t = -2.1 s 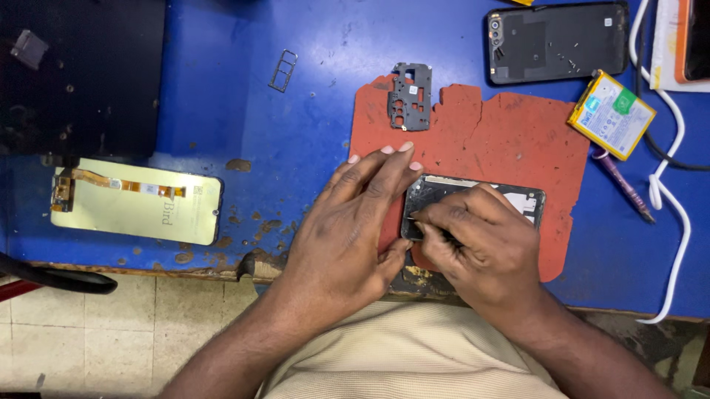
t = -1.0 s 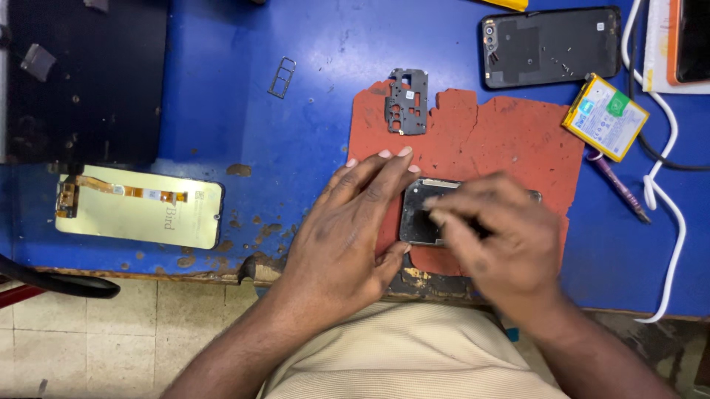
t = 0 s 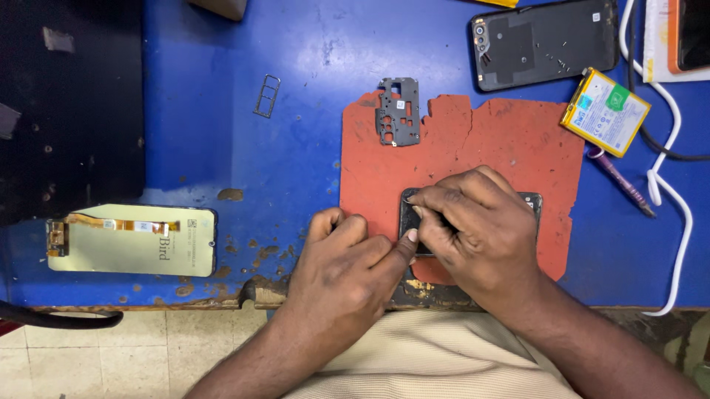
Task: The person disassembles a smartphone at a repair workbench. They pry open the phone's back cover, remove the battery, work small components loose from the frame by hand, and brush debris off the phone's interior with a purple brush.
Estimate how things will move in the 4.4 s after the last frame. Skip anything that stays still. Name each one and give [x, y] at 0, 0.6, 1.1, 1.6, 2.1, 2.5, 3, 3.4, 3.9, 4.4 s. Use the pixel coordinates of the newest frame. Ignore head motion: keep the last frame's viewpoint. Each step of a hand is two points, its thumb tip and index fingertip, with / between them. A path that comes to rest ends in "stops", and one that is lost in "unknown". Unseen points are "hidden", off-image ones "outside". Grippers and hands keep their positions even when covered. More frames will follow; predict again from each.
small thin metal blade: [412, 204] [411, 202] [412, 203] [413, 216] [409, 224] [412, 223] [413, 206] stops
right hand: [423, 210]/[422, 194] [424, 209]/[421, 194] [424, 211]/[423, 196] [420, 218]/[422, 205] [416, 228]/[423, 217] [417, 223]/[423, 213] [425, 215]/[425, 202] stops

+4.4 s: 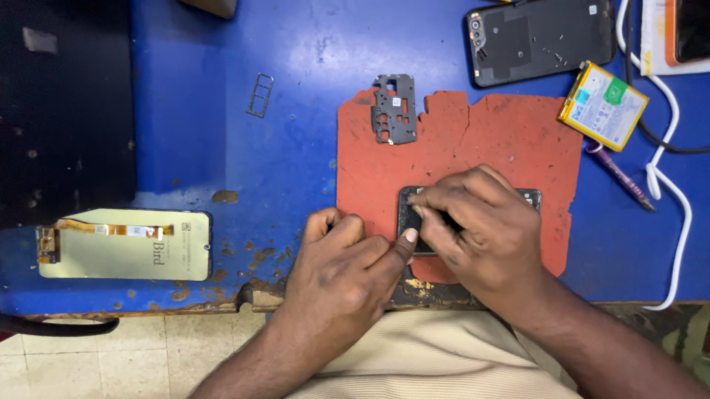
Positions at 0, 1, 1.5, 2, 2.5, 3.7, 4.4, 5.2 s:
black smartphone frame: [469, 222] [468, 222] [469, 223] [470, 223] [470, 223] [473, 252] [448, 242] [443, 244]
small thin metal blade: [413, 205] [412, 197] [411, 209] [410, 204] [413, 195] [480, 179] [455, 166] [453, 167]
left hand: [394, 269]/[412, 234] [396, 269]/[411, 238] [398, 263]/[412, 238] [399, 265]/[412, 238] [399, 265]/[413, 236] [488, 221]/[467, 137] [459, 205]/[453, 131] [451, 201]/[445, 137]
right hand: [422, 210]/[423, 196] [423, 206]/[422, 192] [423, 212]/[422, 201] [423, 211]/[421, 200] [428, 207]/[430, 195] [499, 195]/[491, 177] [465, 178]/[470, 160] [465, 180]/[469, 164]

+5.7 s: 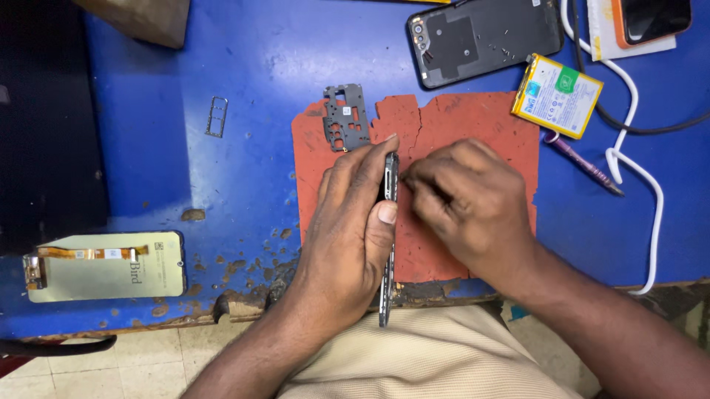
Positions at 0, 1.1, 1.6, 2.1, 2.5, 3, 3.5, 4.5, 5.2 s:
small thin metal blade: [404, 181] [402, 185] [403, 194] [403, 189] [403, 206] [402, 198] [402, 224] [401, 242] [400, 256]
right hand: [415, 185]/[415, 172] [415, 193]/[413, 178] [412, 203]/[414, 189] [415, 200]/[415, 186] [411, 214]/[414, 200] [414, 209]/[417, 196] [412, 228]/[412, 215] [410, 248]/[412, 235] [407, 265]/[409, 251]

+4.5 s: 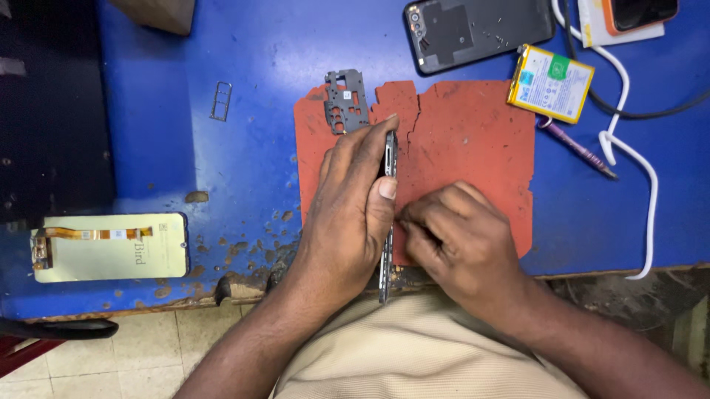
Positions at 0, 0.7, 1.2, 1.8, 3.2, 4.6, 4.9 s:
small thin metal blade: [401, 219] [400, 233] [399, 235] [398, 256] [429, 159] [401, 154] [402, 151]
right hand: [409, 225]/[410, 212] [406, 243]/[408, 228] [409, 244]/[410, 234] [406, 264]/[406, 249] [444, 170]/[436, 151] [417, 164]/[412, 152] [415, 160]/[414, 147]

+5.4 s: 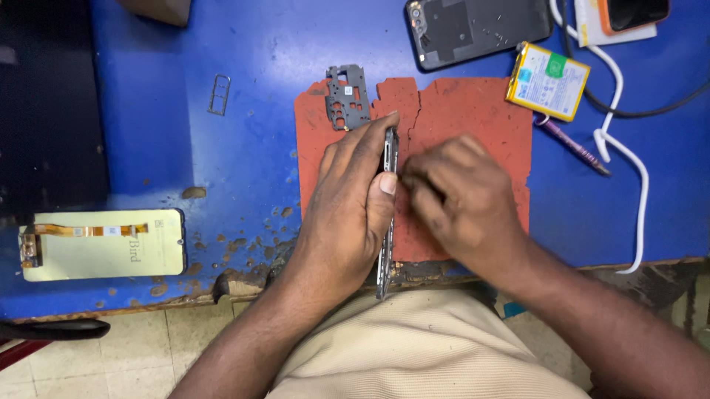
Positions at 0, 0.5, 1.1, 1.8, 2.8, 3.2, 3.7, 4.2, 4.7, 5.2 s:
black smartphone frame: [386, 214] [387, 213] [387, 213] [387, 215] [388, 214] [388, 214] [388, 214] [387, 213] [376, 232] [377, 218]
small thin metal blade: [403, 176] [402, 193] [402, 179] [400, 194] [400, 223] [400, 238] [398, 258] [423, 261] [399, 280] [455, 234]
left hand: [391, 172]/[387, 115] [390, 172]/[385, 115] [392, 172]/[385, 115] [392, 175]/[385, 115] [391, 172]/[387, 114] [391, 174]/[387, 113] [391, 174]/[387, 112] [385, 171]/[383, 114] [370, 189]/[367, 146] [284, 177]/[339, 116]
right hand: [414, 185]/[413, 173] [415, 201]/[413, 187] [415, 186]/[414, 174] [414, 203]/[410, 192] [415, 230]/[411, 220] [413, 248]/[410, 237] [413, 264]/[408, 253] [442, 265]/[430, 253] [417, 281]/[410, 272] [473, 234]/[466, 229]

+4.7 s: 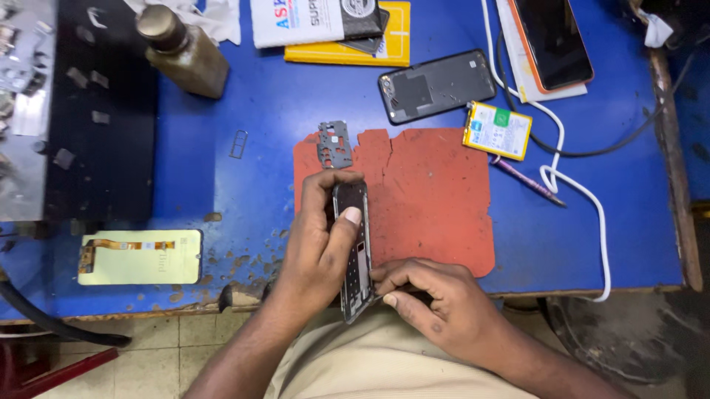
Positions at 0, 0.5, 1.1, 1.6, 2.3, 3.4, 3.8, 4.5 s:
black smartphone frame: [354, 252] [342, 230] [364, 229] [356, 231] [351, 235] [357, 216] stops
small thin metal blade: [377, 297] [423, 254] [449, 216] [447, 225] [442, 222] [360, 237] [370, 227] [381, 219]
left hand: [348, 215]/[347, 182] [268, 194]/[316, 155] [295, 258]/[306, 173] [289, 275]/[298, 182] [306, 303]/[300, 196] [338, 225]/[310, 179] stops
right hand: [393, 299]/[387, 291] [438, 254]/[432, 250] [466, 225]/[464, 209] [463, 227]/[460, 215] [458, 225]/[455, 214] [369, 239]/[373, 226] [377, 228]/[379, 215] [392, 218]/[390, 206]

